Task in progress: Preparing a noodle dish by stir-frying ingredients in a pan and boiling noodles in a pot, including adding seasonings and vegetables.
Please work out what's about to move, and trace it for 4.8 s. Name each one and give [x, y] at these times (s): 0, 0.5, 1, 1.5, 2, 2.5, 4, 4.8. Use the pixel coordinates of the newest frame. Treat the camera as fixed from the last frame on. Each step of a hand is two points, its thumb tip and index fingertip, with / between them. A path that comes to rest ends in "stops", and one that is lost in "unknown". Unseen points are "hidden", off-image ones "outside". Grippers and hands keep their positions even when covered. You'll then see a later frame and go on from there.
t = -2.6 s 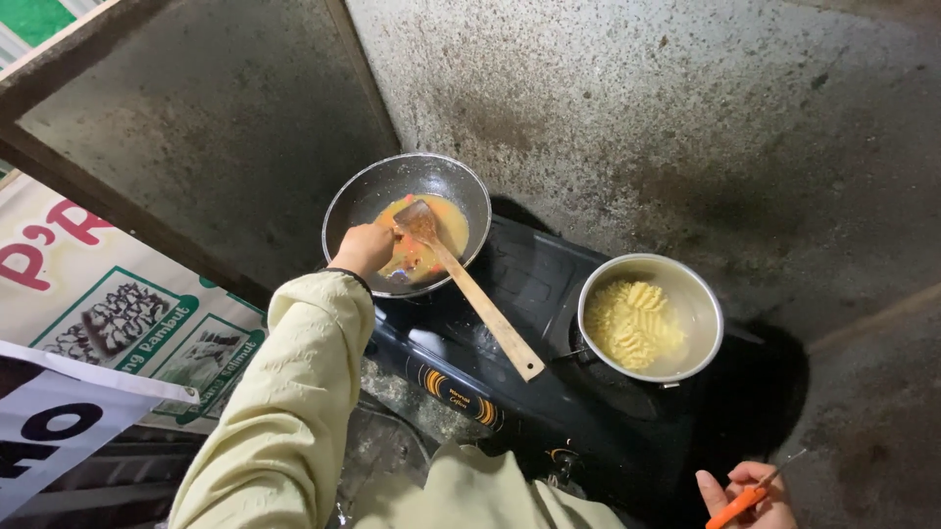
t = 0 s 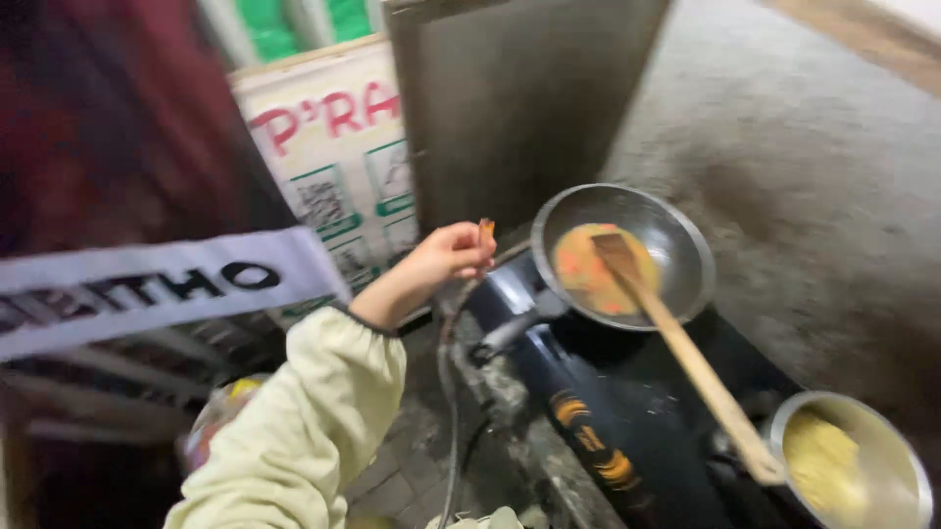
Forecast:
left hand: [491, 253]/[486, 253] [239, 404]/[223, 412] [363, 426]/[360, 426] [529, 482]/[530, 478] outside outside outside outside

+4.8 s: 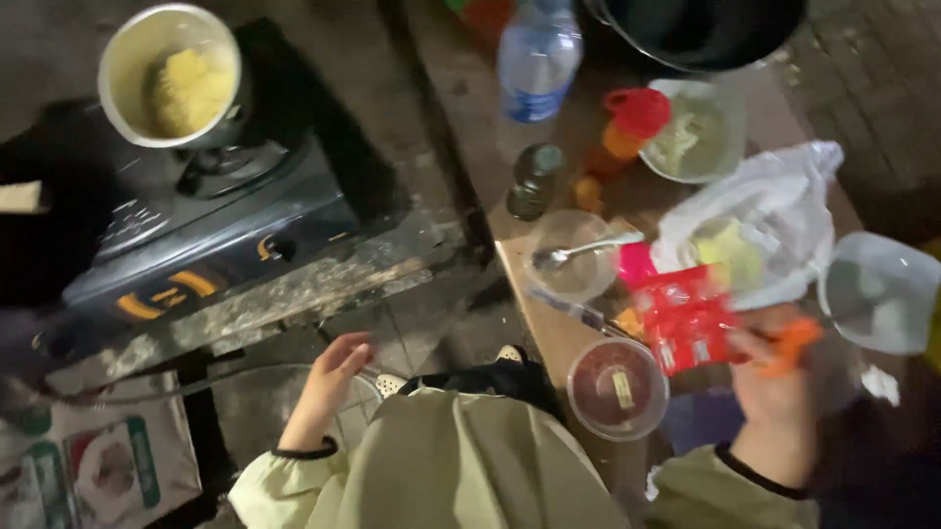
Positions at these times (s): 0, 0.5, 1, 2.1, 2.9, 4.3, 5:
orange-handled scissors: [787, 345] [470, 330] [233, 368] [91, 474] [94, 494] outside [2, 476]
red seasoning packet: [685, 319] [450, 358] hidden outside outside outside outside
left hand: [364, 348]/[369, 338] [322, 374]/[328, 364] [193, 426]/[224, 390] [6, 503]/[10, 493] [23, 525]/[34, 510] outside outside
right hand: [737, 338]/[759, 323] [471, 331]/[463, 310] [227, 374]/[232, 368] [101, 503]/[100, 469] [100, 517]/[102, 489] outside [13, 497]/[18, 476]

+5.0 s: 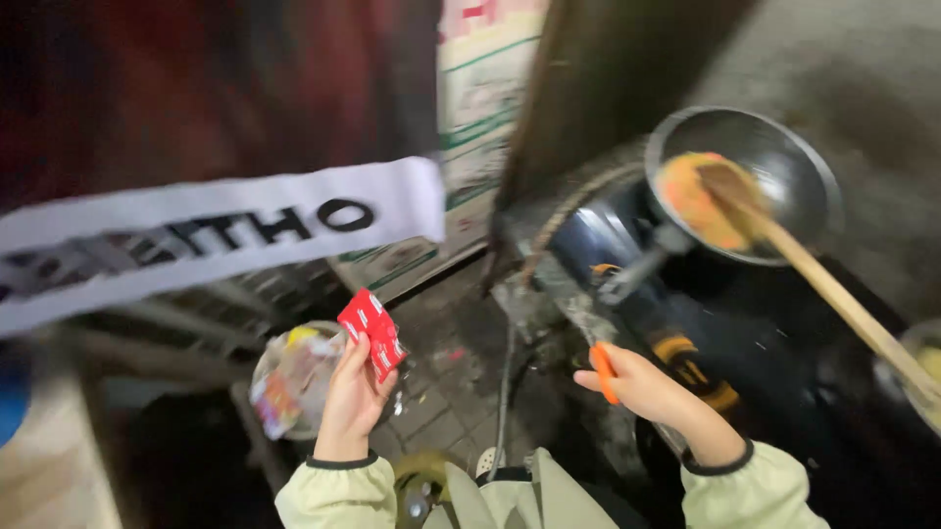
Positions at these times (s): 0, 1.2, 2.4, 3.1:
orange-handled scissors: [603, 367] hidden outside outside
red seasoning packet: [373, 332] [725, 192] [687, 201] [691, 189]
left hand: [363, 335]/[368, 321] [741, 182]/[735, 198] [694, 186]/[681, 191] [693, 197]/[678, 174]

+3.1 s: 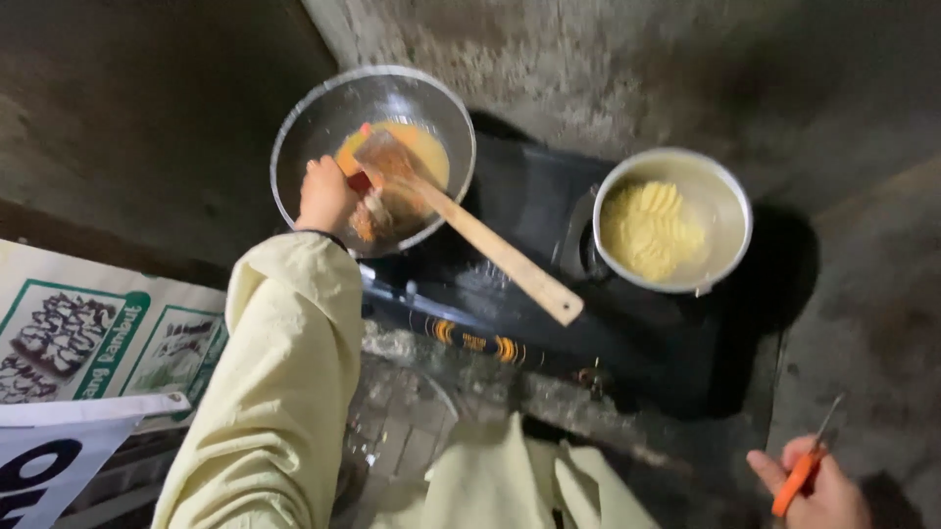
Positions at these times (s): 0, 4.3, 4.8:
orange-handled scissors: [801, 470] outside outside
right hand: [751, 463]/[785, 482] outside outside

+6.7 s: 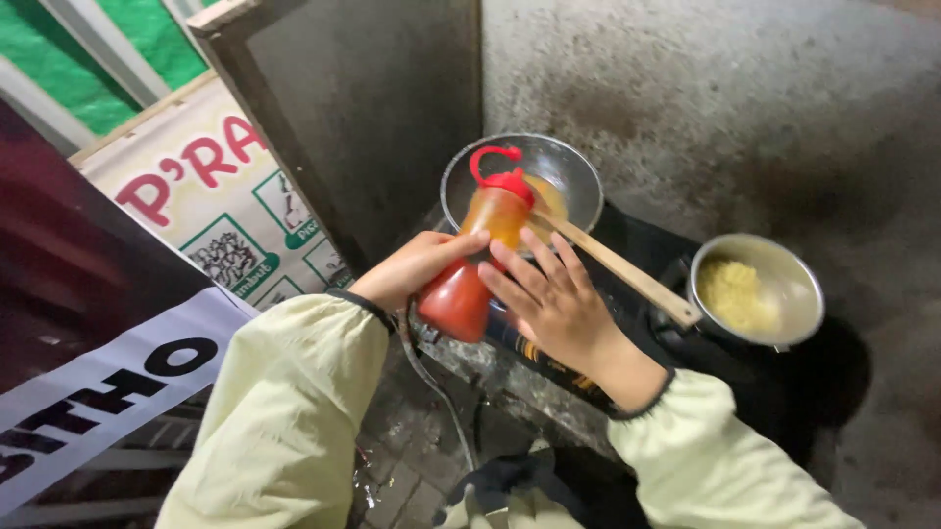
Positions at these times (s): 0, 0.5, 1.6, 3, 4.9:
red sauce squeeze bottle: [476, 253] [564, 78] [508, 122] [783, 380] outside
left hand: [486, 243]/[475, 270] [384, 202]/[418, 199] [206, 469]/[231, 450] [613, 389]/[623, 366] unknown
right hand: [510, 292]/[481, 265] [504, 115]/[538, 61] [482, 116]/[514, 82] [869, 373]/[825, 348] outside

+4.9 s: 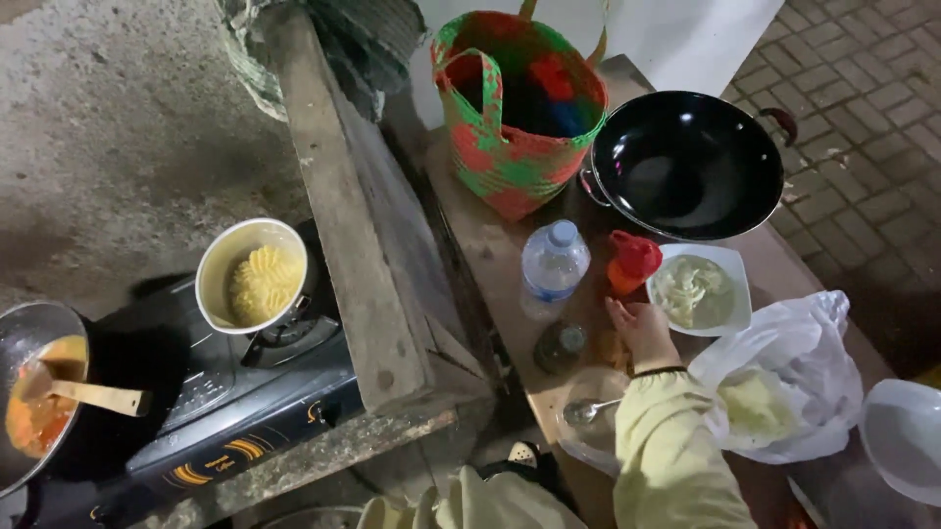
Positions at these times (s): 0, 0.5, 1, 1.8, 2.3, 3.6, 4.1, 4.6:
dark soy sauce bottle: [560, 347] [570, 342] [539, 463] [150, 522] outside [55, 310] [36, 314] outside
small bottle cap: [570, 338] [577, 328] [504, 478] outside outside outside outside outside
right hand: [616, 303]/[615, 319] [593, 340]/[586, 319] [502, 488]/[524, 437] outside outside [49, 345]/outside [26, 346]/outside outside

